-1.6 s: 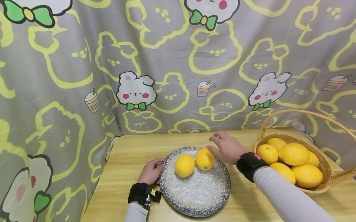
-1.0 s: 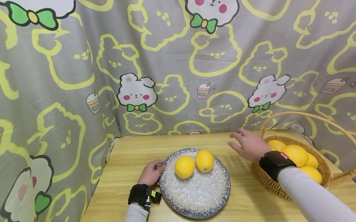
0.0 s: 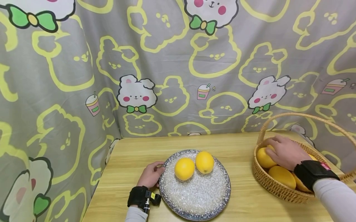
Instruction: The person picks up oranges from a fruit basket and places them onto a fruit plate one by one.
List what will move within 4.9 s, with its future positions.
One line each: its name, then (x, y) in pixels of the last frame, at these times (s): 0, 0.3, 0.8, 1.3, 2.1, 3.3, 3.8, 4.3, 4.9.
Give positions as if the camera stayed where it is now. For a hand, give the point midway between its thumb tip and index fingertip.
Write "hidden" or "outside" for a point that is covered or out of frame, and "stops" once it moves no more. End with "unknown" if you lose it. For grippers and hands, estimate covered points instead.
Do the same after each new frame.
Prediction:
yellow citrus fruit: hidden hidden hidden (290, 157) (289, 156) (289, 156) (287, 154) (281, 154) (272, 158)
right hand: (267, 148) (270, 148) (281, 151) (284, 156) (283, 155) (283, 155) (281, 152) (274, 152) (266, 155)

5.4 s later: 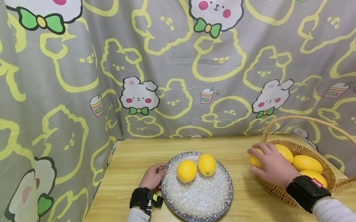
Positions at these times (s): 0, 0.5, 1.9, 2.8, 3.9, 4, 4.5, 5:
yellow citrus fruit: (261, 160) (241, 168) (224, 178) (221, 177) stops
right hand: (254, 159) (235, 169) (219, 174) (213, 171) stops

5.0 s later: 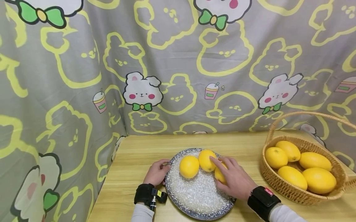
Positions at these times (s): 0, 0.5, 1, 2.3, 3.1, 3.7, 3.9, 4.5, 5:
right hand: (217, 169) (222, 170) (239, 172) (268, 166) (286, 171) (284, 174) (282, 175) (280, 175) (280, 177)

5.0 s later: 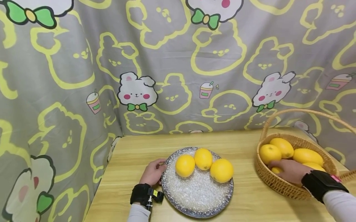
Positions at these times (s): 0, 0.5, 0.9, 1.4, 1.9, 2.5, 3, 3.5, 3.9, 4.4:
yellow citrus fruit: (284, 173) (284, 173) (283, 172) (283, 173) (284, 175) (292, 177) (294, 175) (288, 173) (280, 171) (271, 169)
right hand: (274, 174) (272, 174) (273, 173) (272, 175) (274, 177) (279, 172) (280, 172) (274, 169) (266, 169) (259, 170)

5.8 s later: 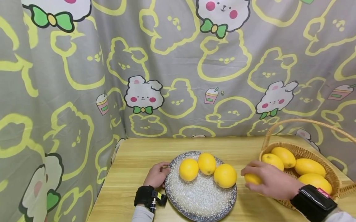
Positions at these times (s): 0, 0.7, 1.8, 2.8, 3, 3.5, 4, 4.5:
yellow citrus fruit: (258, 181) (244, 184) (228, 190) (224, 195) (223, 194) stops
right hand: (247, 182) (234, 187) (220, 195) (214, 203) (213, 201) stops

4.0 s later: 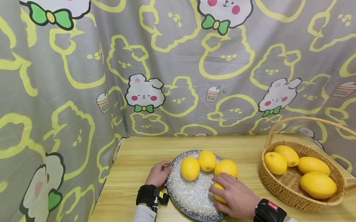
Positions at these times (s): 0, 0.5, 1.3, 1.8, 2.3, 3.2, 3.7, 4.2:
right hand: (215, 198) (216, 198) (215, 197) (215, 197) (216, 195) (232, 181) (249, 171) (267, 165)

